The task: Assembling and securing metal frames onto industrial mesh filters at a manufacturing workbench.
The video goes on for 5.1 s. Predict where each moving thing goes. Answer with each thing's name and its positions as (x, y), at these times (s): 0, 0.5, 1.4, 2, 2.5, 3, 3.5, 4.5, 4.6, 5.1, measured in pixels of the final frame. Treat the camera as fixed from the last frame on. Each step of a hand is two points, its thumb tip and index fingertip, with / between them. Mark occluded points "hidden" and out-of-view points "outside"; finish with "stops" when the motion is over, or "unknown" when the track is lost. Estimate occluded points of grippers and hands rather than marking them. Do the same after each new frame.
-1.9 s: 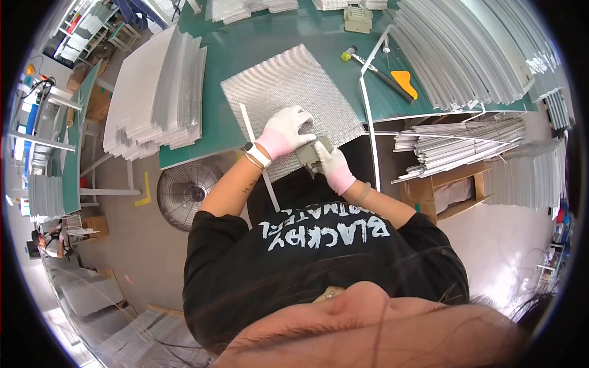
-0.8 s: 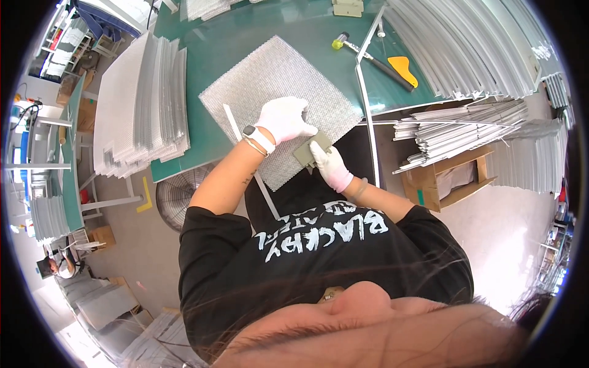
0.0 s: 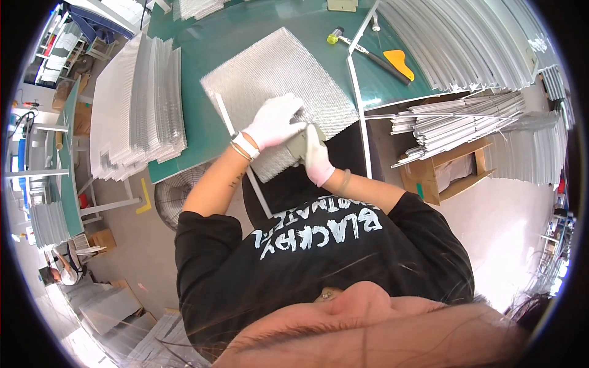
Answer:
silver mesh filter sheet: (278, 94) (250, 58) (250, 58) (250, 58) (250, 58) (250, 58) (258, 60) outside outside outside
aluminum filter frame: (363, 124) (355, 131) (340, 118) (342, 115) (339, 115) (356, 116) (358, 121) (263, 151) (264, 142) (266, 111)
gray-green plastic latch: (302, 144) (253, 106) (253, 106) (253, 106) (253, 106) (253, 106) (269, 108) (115, 46) (120, 26) outside
left hand: (305, 126)/(298, 113) (335, 162)/(337, 154) (304, 71)/(310, 68) (309, 65)/(311, 66) (310, 65)/(313, 65) (318, 103)/(327, 95) (226, 119)/(217, 97) (111, 85)/(117, 67) (113, 71)/(117, 58) (160, 53)/(146, 39)
right hand: (309, 126)/(296, 137) (356, 133)/(366, 103) (342, 118)/(338, 99) (341, 122)/(341, 101) (339, 127)/(342, 105) (320, 66)/(322, 67) (332, 70)/(335, 70) outside outside outside

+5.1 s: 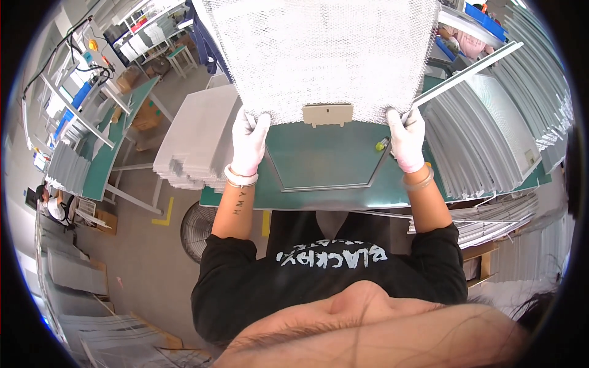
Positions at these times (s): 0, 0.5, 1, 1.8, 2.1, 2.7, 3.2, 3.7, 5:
silver mesh filter sheet: (324, 51) (325, 84) (326, 124) (324, 142) (326, 142) (327, 137) (343, 225) (336, 145) (336, 182)
aluminum filter frame: (324, 187) (326, 149) (326, 148) (325, 152) (327, 150) (329, 156) (345, 233) (338, 160) (340, 212)
gray-green plastic latch: (328, 114) (325, 150) (327, 171) (325, 177) (326, 178) (327, 170) (330, 171) hidden (328, 156)
left hand: (266, 116)/(258, 99) (282, 155)/(278, 143) (288, 179)/(285, 168) (291, 191)/(288, 181) (291, 175)/(288, 154) (289, 189)/(291, 172) (300, 215)/(319, 197) (275, 174)/(285, 145) (283, 217)/(322, 203)
right hand: (389, 110)/(390, 96) (374, 150)/(373, 138) (367, 172)/(366, 162) (366, 182)/(364, 174) (368, 170)/(363, 154) (375, 183)/(369, 167) (375, 202)/(362, 191) (421, 155)/(406, 140) (424, 226)/(412, 222)

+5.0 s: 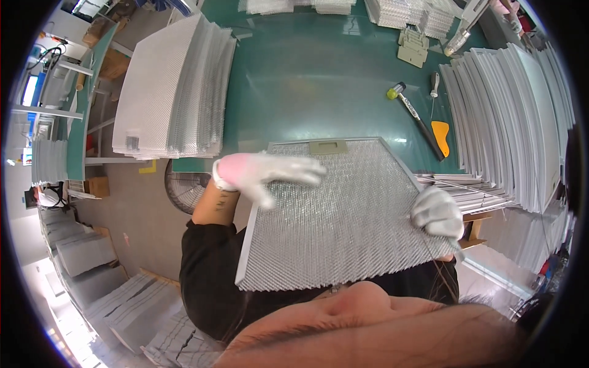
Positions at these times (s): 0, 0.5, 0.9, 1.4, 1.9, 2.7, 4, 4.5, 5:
silver mesh filter sheet: (339, 213) (326, 93) (325, 88) (334, 111) (341, 216) (336, 217) (343, 192) (347, 145) (351, 165)
aluminum filter frame: (339, 212) (326, 97) (325, 93) (334, 115) (341, 213) (336, 214) (343, 190) (347, 145) (351, 165)
gray-green plastic latch: (328, 147) (325, 145) (322, 137) (329, 146) (327, 144) (328, 148) (328, 160) (325, 91) (334, 113)
left hand: (266, 216)/(316, 189) (238, 80)/(219, 64) (238, 73)/(222, 57) (235, 105)/(225, 96) (260, 215)/(319, 184) (315, 181)/(332, 158) (228, 229)/(257, 206) (322, 193)/(338, 193) (309, 223)/(340, 209)
right hand: (436, 247)/(423, 231) (349, 136)/(407, 108) (343, 126)/(394, 101) (451, 90)/(447, 83) (438, 242)/(428, 227) (447, 252)/(423, 230) (449, 182)/(432, 165) (389, 196)/(390, 183) (441, 140)/(451, 131)

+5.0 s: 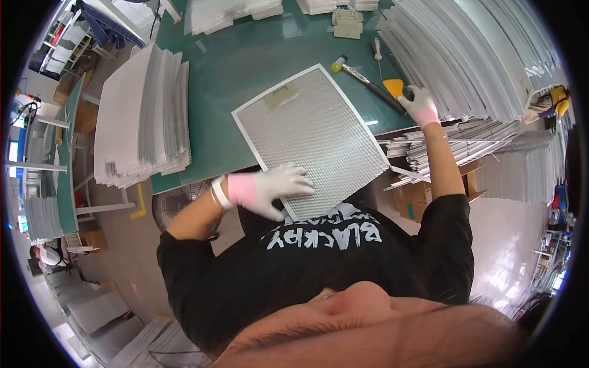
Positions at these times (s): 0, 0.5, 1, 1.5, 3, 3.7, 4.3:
silver mesh filter sheet: (311, 140) (316, 147) (320, 147) (312, 154) (317, 149) (317, 145) (308, 135)
aluminum filter frame: (311, 140) (316, 147) (320, 147) (312, 154) (317, 149) (317, 145) (308, 135)
gray-green plastic latch: (281, 96) (289, 97) (286, 98) (279, 102) (291, 100) (286, 95) (264, 87)
yellow plastic scraper: (394, 88) (385, 98) (389, 88) (294, 103) (401, 87) stops
left hand: (287, 208)/(314, 185) (289, 90)/(281, 82) (290, 89)/(286, 89) (290, 90)/(286, 89) (292, 101)/(295, 94) (288, 99)/(290, 91) (263, 93)/(269, 77)
right hand: (402, 99)/(410, 88) (390, 108)/(401, 91) (391, 98)/(397, 90) (309, 116)/(309, 102) (356, 118)/(350, 113) (353, 119)/(352, 109) (379, 178)/(374, 150)

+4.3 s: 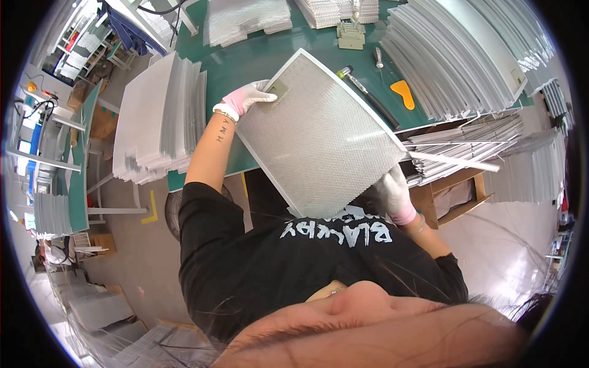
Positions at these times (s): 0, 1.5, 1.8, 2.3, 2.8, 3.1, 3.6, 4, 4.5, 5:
silver mesh filter sheet: (318, 136) (271, 78) (273, 82) (274, 81) (274, 83) (269, 84) (252, 85) (250, 84) (257, 79) (280, 68)
aluminum filter frame: (318, 136) (271, 78) (273, 82) (274, 81) (274, 83) (269, 84) (252, 85) (250, 84) (257, 79) (280, 68)
gray-green plastic latch: (277, 92) (292, 126) (290, 122) (289, 118) (293, 120) (282, 122) (268, 128) (265, 126) (271, 121) (331, 94)
left hand: (276, 98)/(282, 85) (207, 83)/(200, 66) (213, 104)/(205, 91) (217, 104)/(207, 92) (218, 105)/(210, 91) (208, 90)/(203, 77) (202, 74)/(165, 74) (193, 78)/(174, 71) (191, 78)/(174, 67) (199, 80)/(194, 82)
right hand: (383, 173)/(378, 150) (344, 36)/(349, 9) (330, 32)/(331, 28) (339, 30)/outside (344, 35)/(329, 14) (319, 39)/(313, 25) (287, 40)/(244, 34) (285, 38)/(241, 34) (328, 17)/outside (401, 105)/(401, 95)

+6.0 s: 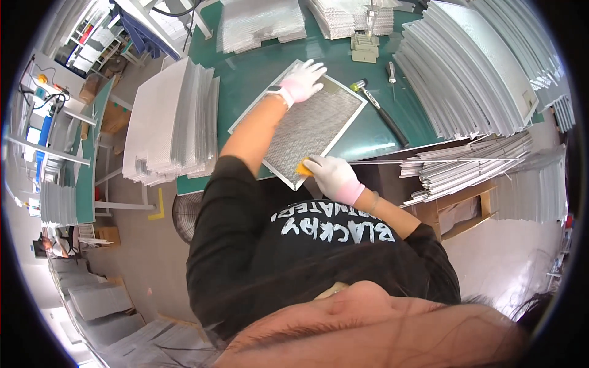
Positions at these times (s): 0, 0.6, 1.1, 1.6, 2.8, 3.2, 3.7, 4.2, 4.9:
silver mesh filter sheet: (299, 124) (308, 169) (305, 173) (306, 174) (310, 166) (301, 150) (290, 84) (281, 70) (278, 72)
aluminum filter frame: (299, 124) (308, 169) (305, 173) (306, 174) (310, 166) (301, 150) (299, 94) (285, 75) (281, 75)
gray-green plastic latch: hidden hidden (292, 124) (295, 126) hidden (291, 105) hidden hidden hidden
yellow plastic scraper: (305, 168) (341, 137) (297, 134) (298, 139) (402, 111) (408, 115) stops
left hand: (319, 86)/(323, 72) (307, 113)/(297, 107) (307, 112)/(303, 113) (308, 114)/(304, 116) (312, 124)/(311, 106) (315, 209)/(336, 181) (316, 131)/(305, 92) (327, 113)/(314, 87) (345, 117)/(331, 86)
right hand: (323, 168)/(317, 160) (348, 151)/(341, 140) (302, 150)/(304, 131) (301, 158)/(306, 140) (406, 122)/(402, 110) (364, 176)/(354, 169) (327, 100)/(311, 79) (331, 108)/(316, 96) (394, 129)/(397, 115)

